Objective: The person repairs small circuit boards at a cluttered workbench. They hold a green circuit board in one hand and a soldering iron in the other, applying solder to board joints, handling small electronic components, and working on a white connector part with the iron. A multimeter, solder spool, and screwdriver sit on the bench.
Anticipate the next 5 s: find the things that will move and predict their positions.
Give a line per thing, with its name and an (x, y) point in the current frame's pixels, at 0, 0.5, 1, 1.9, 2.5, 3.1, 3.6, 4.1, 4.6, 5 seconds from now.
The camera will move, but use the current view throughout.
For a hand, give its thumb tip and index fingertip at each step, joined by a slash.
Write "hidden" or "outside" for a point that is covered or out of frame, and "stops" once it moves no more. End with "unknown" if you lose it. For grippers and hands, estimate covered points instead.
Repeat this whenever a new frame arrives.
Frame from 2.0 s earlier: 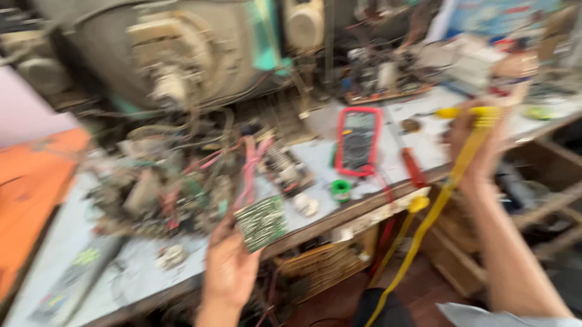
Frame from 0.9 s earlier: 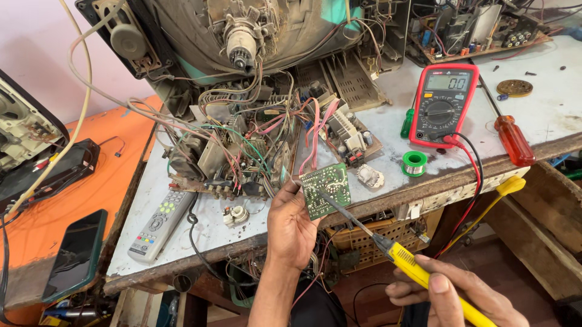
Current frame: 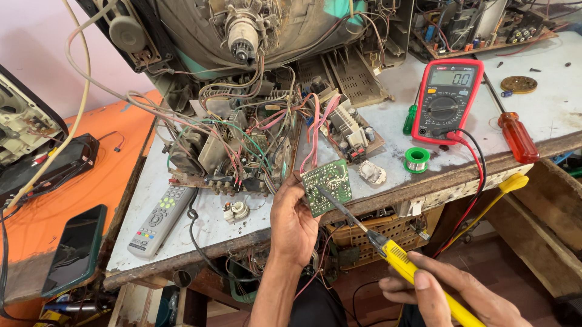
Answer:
left hand: (303, 188)/(311, 169) (305, 191)/(314, 168) (307, 190)/(313, 174) (305, 188)/(314, 173) (308, 191)/(313, 185) (309, 184)/(313, 183) (308, 180)/(318, 186) (304, 180)/(312, 187) (303, 182)/(313, 187) (304, 186)/(315, 175)
right hand: (425, 272)/(414, 257) (424, 272)/(414, 253) (425, 271)/(415, 249) (426, 268)/(421, 255) (410, 284)/(423, 265) (419, 279)/(424, 253) (423, 281)/(427, 258) (421, 275)/(423, 260) (422, 266)/(425, 253) (427, 269)/(424, 250)

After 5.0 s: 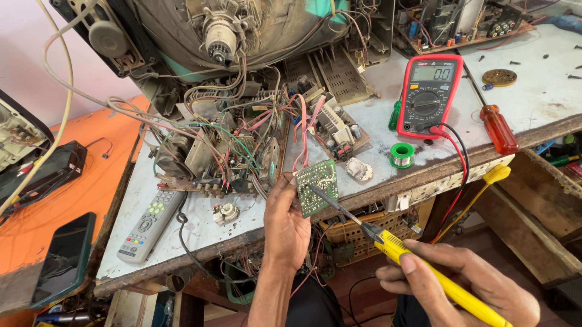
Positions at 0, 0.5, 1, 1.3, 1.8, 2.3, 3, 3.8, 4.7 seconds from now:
small green circuit board: (316, 188) (316, 189) (342, 183) (344, 184) (323, 189) stops
yellow soldering iron: (390, 244) (390, 245) (442, 236) (444, 235) (409, 244) (401, 253) (400, 255) (378, 268) (362, 279)
left hand: (292, 185)/(303, 173) (295, 189)/(301, 185) (336, 196)/(332, 191) (338, 195)/(330, 189) (297, 193)/(306, 184) (293, 190)/(304, 184) stops
right hand: (413, 261)/(410, 243) (414, 259)/(412, 241) (475, 237)/(457, 234) (476, 234)/(454, 230) (439, 249)/(433, 239) (429, 266)/(424, 256) (423, 268)/(421, 259) (386, 286)/(402, 272) (367, 300)/(380, 282)

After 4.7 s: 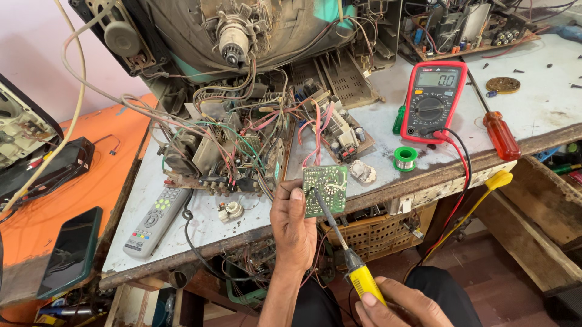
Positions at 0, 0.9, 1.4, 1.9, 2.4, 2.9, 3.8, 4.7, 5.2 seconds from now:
yellow soldering iron: (363, 281) (369, 276) (368, 273) (367, 273) (376, 268) (387, 260) (400, 253) (414, 256) (448, 261)
small black electronic component: hidden hidden hidden hidden hidden hidden hidden (310, 189) (297, 204)
left hand: (296, 193)/(306, 185) (306, 191)/(307, 186) (304, 190)/(309, 182) (300, 187)/(308, 170) (301, 188)/(309, 170) (299, 188)/(309, 168) (304, 183)/(308, 176) (297, 180)/(309, 176) (289, 202)/(292, 197)
right hand: (367, 302)/(380, 284) (364, 292)/(373, 287) (363, 287)/(376, 283) (362, 287)/(377, 283) (376, 284)/(394, 277) (404, 277)/(409, 261) (421, 267)/(419, 255) (436, 273)/(433, 261) (475, 284)/(474, 266)

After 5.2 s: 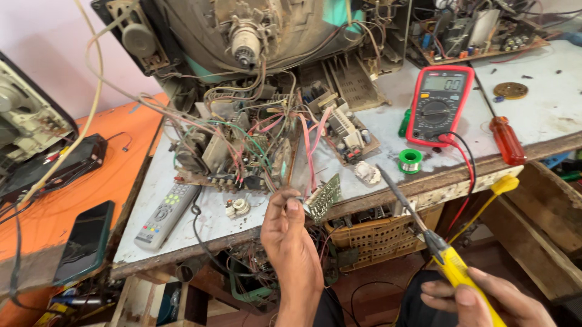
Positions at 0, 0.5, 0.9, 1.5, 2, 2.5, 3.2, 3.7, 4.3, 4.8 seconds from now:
yellow soldering iron: (451, 263) (449, 259) (449, 260) (449, 261) (450, 262) (390, 230) (379, 225) (380, 225) (375, 223) (370, 226)
small black electronic component: (301, 203) (279, 223) (281, 226) (280, 228) (280, 229) (314, 260) (325, 258) (320, 258) (318, 256) (314, 257)
left hand: (294, 200)/(296, 196) (270, 228)/(276, 222) (272, 229)/(278, 226) (270, 231)/(275, 232) (270, 234)/(275, 238) (309, 262)/(305, 254) (317, 257)/(314, 249) (313, 258)/(298, 238) (310, 258)/(296, 236) (306, 257)/(298, 238)
right hand: (477, 287)/(477, 269) (473, 269)/(438, 271) (474, 268)/(439, 270) (474, 269)/(438, 271) (475, 271)/(440, 274) (357, 284)/(386, 275) (342, 270)/(372, 257) (339, 264)/(374, 251) (331, 265)/(366, 249) (325, 265)/(361, 248)

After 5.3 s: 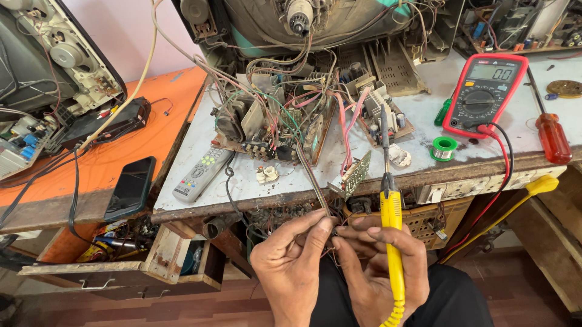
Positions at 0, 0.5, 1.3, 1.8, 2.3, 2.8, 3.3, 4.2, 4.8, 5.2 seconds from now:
yellow soldering iron: (391, 208) (389, 209) (389, 212) (387, 214) (386, 216) (391, 219) (388, 218) (390, 217) (398, 220) (398, 222)
left hand: (326, 223)/(320, 210) (322, 220)/(318, 207) (320, 222)/(319, 209) (321, 222)/(320, 212) (321, 223)/(320, 215) (322, 229)/(319, 215) (319, 228)/(319, 216) (319, 231)/(316, 215) (324, 238)/(315, 223) (320, 236)/(314, 217)
right hand: (340, 240)/(377, 229) (338, 242)/(377, 229) (335, 244)/(377, 232) (335, 248)/(376, 234) (335, 249)/(376, 235) (337, 251)/(379, 239) (335, 251)/(377, 237) (335, 248)/(378, 238) (338, 248)/(385, 239) (336, 251)/(387, 242)

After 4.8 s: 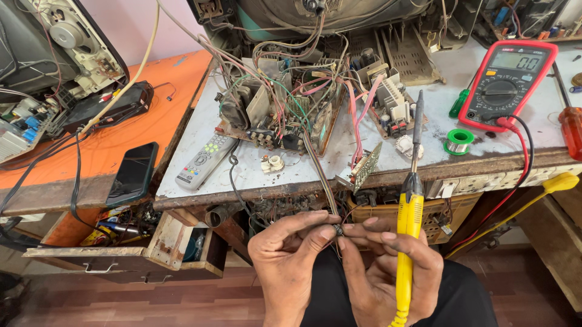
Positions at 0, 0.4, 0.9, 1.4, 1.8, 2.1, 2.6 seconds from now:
left hand: (330, 229)/(321, 213) (326, 227)/(320, 208) (329, 229)/(320, 208) (330, 232)/(321, 212) (328, 231)/(312, 203) (322, 233)/(307, 209) (320, 234)/(304, 217)
right hand: (345, 240)/(396, 232) (343, 243)/(398, 234) (346, 244)/(399, 234) (343, 241)/(398, 232) (341, 243)/(398, 232) (337, 246)/(393, 236) (333, 244)/(388, 233)

